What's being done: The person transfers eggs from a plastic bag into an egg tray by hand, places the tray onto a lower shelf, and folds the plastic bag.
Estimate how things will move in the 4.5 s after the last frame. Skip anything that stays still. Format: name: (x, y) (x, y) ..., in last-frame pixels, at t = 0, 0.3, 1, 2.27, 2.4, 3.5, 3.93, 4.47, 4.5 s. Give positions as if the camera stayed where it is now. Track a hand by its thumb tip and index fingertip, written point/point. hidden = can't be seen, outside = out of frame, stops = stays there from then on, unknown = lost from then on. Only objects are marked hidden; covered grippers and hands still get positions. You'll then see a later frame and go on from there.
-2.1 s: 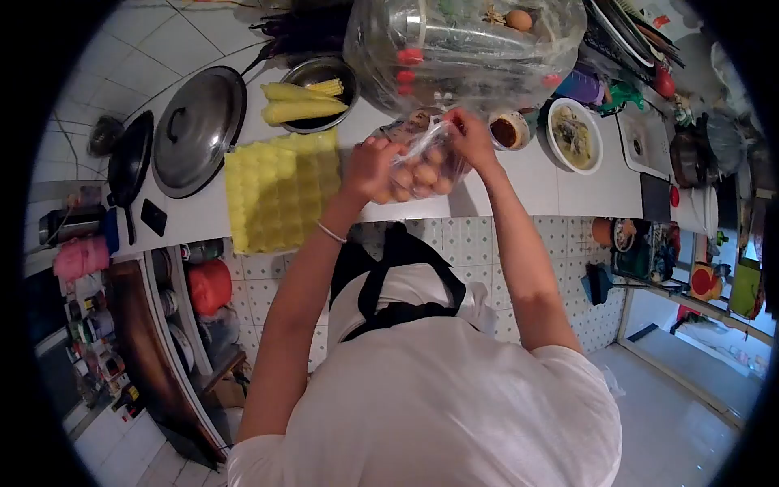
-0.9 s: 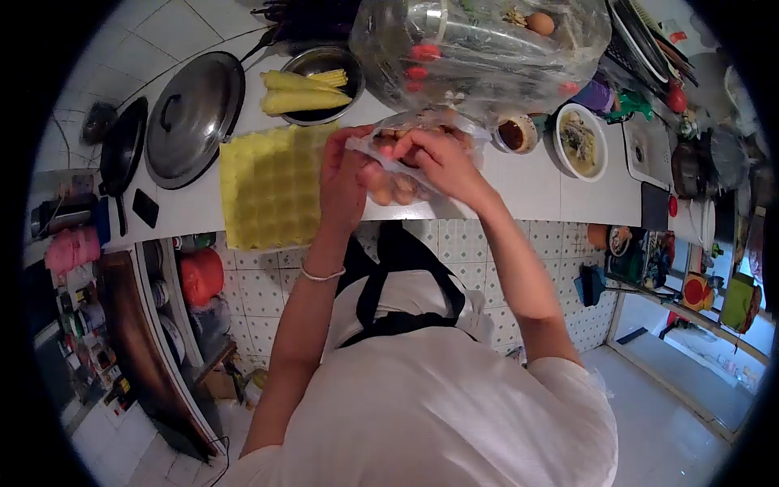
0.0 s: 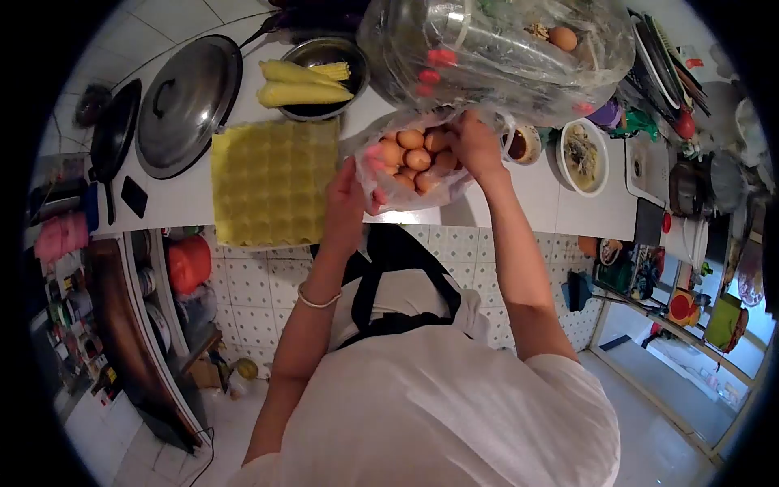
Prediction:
brown egg: hidden hidden hidden hidden hidden (258, 156) (219, 148) stops
brown egg: hidden hidden hidden (495, 219) (491, 216) (311, 149) (247, 145) (235, 142) (236, 141)
left hand: (363, 167)/(376, 153) (361, 169)/(374, 150) (363, 161)/(378, 155) (419, 168)/(419, 146) (429, 156)/(423, 145) (267, 160)/(247, 145) (227, 152)/(208, 137) stops
right hand: (450, 137)/(458, 121) (430, 153)/(432, 141) (413, 161)/(423, 139) (508, 233)/(492, 201) (500, 232)/(490, 198) (304, 158)/(312, 134) (241, 154)/(244, 137) (229, 144)/(234, 135) (230, 144)/(234, 134)

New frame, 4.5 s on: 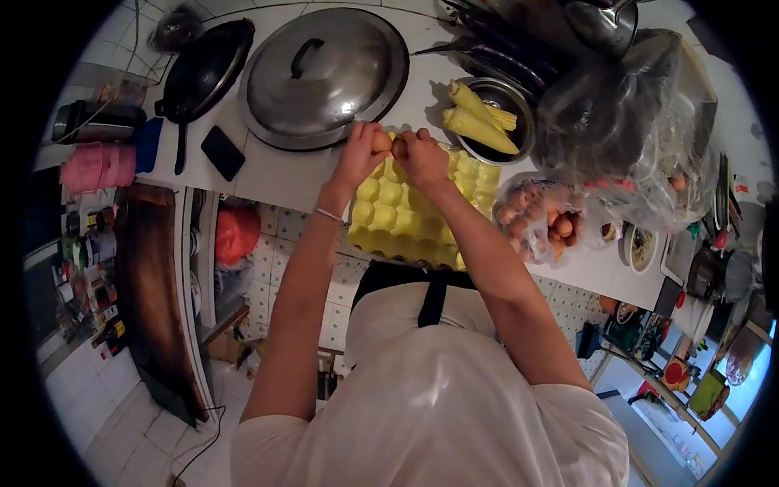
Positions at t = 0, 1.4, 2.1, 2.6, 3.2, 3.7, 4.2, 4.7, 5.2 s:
brown egg: hidden hidden hidden hidden (387, 177) (368, 190) stops
brown egg: hidden hidden hidden hidden hidden (519, 195) (392, 171) stops
brown egg: hidden hidden hidden hidden hidden (542, 208) (457, 199) (386, 195) (392, 194)
left hand: (386, 155)/(381, 129) (373, 155)/(373, 140) (553, 220)/(561, 208) (550, 220)/(560, 209) (404, 189)/(389, 166) (374, 203)/(362, 182) (368, 203)/(363, 183) (368, 208)/(355, 188) (360, 207)/(350, 190)
right hand: (400, 150)/(407, 142) (580, 226)/(579, 213) (555, 232)/(565, 209) (553, 238)/(555, 217) (551, 237)/(551, 219) (522, 214)/(526, 181) (395, 182)/(393, 164) (389, 211)/(378, 193) (458, 218)/(456, 201)

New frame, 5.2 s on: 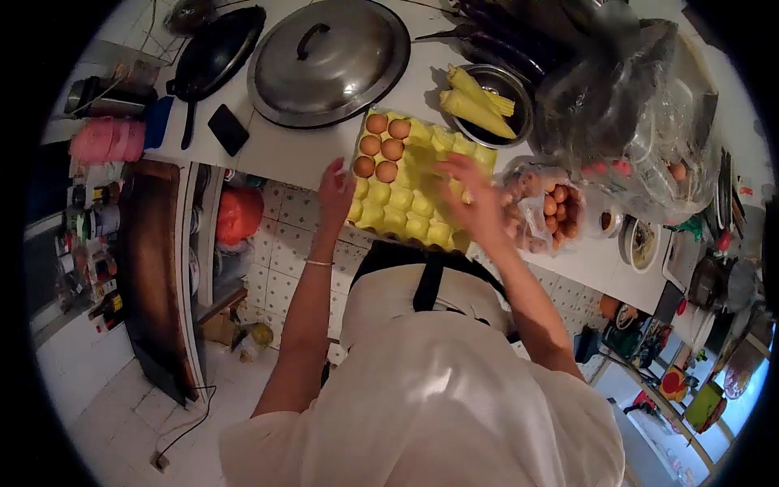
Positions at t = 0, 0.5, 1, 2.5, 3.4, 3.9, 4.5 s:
brown egg: hidden hidden hidden hidden (548, 207) (410, 139) (358, 188)
brown egg: hidden hidden hidden hidden (573, 228) (502, 190) hidden
brown egg: hidden hidden hidden hidden (582, 256) (524, 219) hidden
left hand: (355, 182)/(346, 165) (563, 247)/(572, 234) (527, 235)/(515, 234) (521, 216)/(523, 203) (543, 219)/(546, 196) (416, 149)/(406, 131) (362, 198)/(354, 178)
right hand: (446, 187)/(443, 169) (544, 219)/(545, 212) (541, 238)/(548, 214) (538, 224)/(538, 208) (591, 236)/(574, 231) (512, 205)/(512, 174) (383, 194)/(385, 184)

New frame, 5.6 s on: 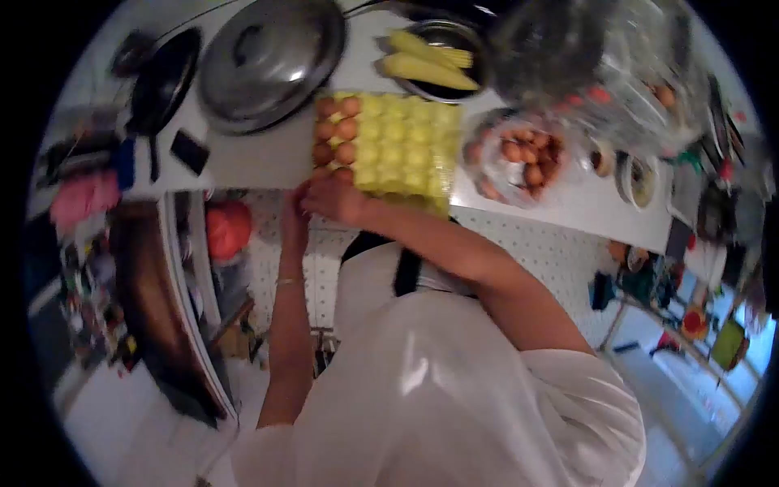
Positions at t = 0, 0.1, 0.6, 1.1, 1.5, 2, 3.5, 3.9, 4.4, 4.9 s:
brown egg: hidden hidden hidden hidden hidden (530, 146) (350, 170) (325, 189) (338, 207) (340, 203)
brown egg: hidden hidden hidden (520, 152) (560, 172) (573, 184) (422, 142) (406, 143) (367, 204) (363, 202)
left hand: (291, 192)/(306, 183) (294, 190)/(311, 179) (405, 136)/(404, 120) (507, 161)/(508, 149) (511, 168)/(513, 148) (531, 152)/(536, 133) (338, 187)/(333, 143) (316, 195)/(313, 175) (345, 216)/(334, 200) (346, 213)/(347, 198)
right hand: (311, 206)/(307, 204) (314, 209)/(313, 207) (525, 165)/(527, 148) (521, 167)/(527, 141) (574, 186)/(562, 161) (587, 205)/(585, 166) (440, 132)/(395, 132) (420, 133)/(393, 142) (372, 214)/(363, 192) (368, 209)/(362, 195)

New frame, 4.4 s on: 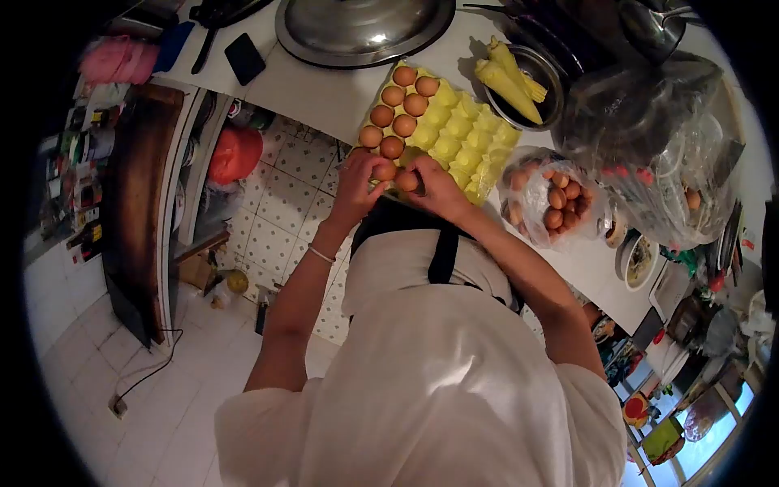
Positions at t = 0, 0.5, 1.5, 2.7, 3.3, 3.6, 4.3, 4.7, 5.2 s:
brown egg: hidden hidden hidden (591, 257) (599, 266) (601, 270) (565, 193) (412, 157) (415, 158)
brown egg: hidden hidden hidden hidden hidden hidden (517, 132) (330, 124) (375, 145)
brown egg: hidden hidden hidden hidden hidden hidden (506, 153) (323, 150) (366, 172)
left hand: (384, 182)/(383, 162) (384, 181)/(393, 167) (559, 202)/(566, 198) (564, 223)/(569, 208) (580, 229)/(587, 212) (575, 236)/(579, 221) (505, 124)/(530, 132) (301, 138)/(338, 117) (362, 152)/(378, 130)
right hand: (409, 192)/(411, 168) (404, 186)/(406, 171) (559, 192)/(569, 186) (604, 265)/(594, 248) (610, 275)/(605, 252) (614, 275)/(608, 255) (563, 203)/(581, 179) (410, 164)/(412, 150) (410, 152)/(418, 135)

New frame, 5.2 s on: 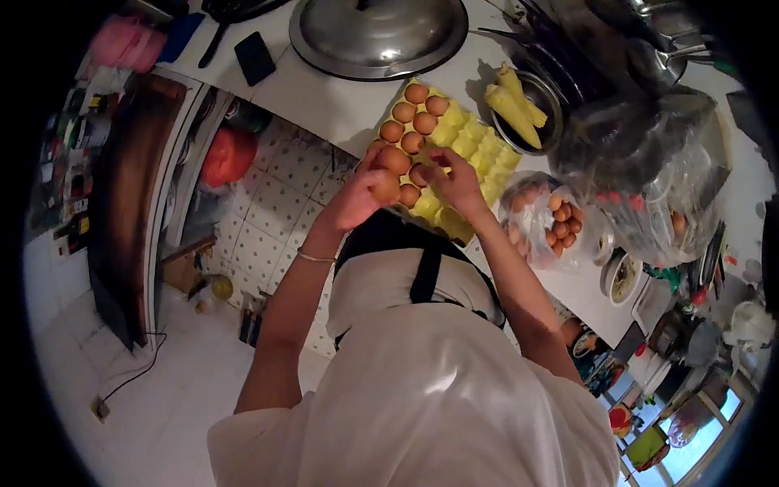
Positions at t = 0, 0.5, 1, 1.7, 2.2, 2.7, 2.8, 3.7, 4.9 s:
brown egg: (392, 162) (434, 157) stops
brown egg: (383, 187) (399, 161) (444, 124) (447, 135) stops
brown egg: hidden hidden hidden hidden hidden hidden hidden (529, 143) (467, 118)
brown egg: hidden hidden hidden hidden hidden hidden hidden (519, 180) (431, 201)
left hand: (382, 168)/(397, 147) (402, 154)/(403, 136) (455, 136)/(452, 116) (444, 141)/(445, 140) (468, 148)/(476, 132) (510, 183)/(518, 171) (509, 191)/(516, 179) (463, 117)/(467, 109) (437, 144)/(445, 138)
right hand: (421, 170)/(429, 154) (437, 167)/(448, 149) (459, 179)/(463, 157) (552, 207)/(558, 202) (549, 211)/(562, 199) (543, 202)/(555, 197) (541, 204)/(552, 199) (521, 156)/(527, 135) (430, 216)/(425, 202)

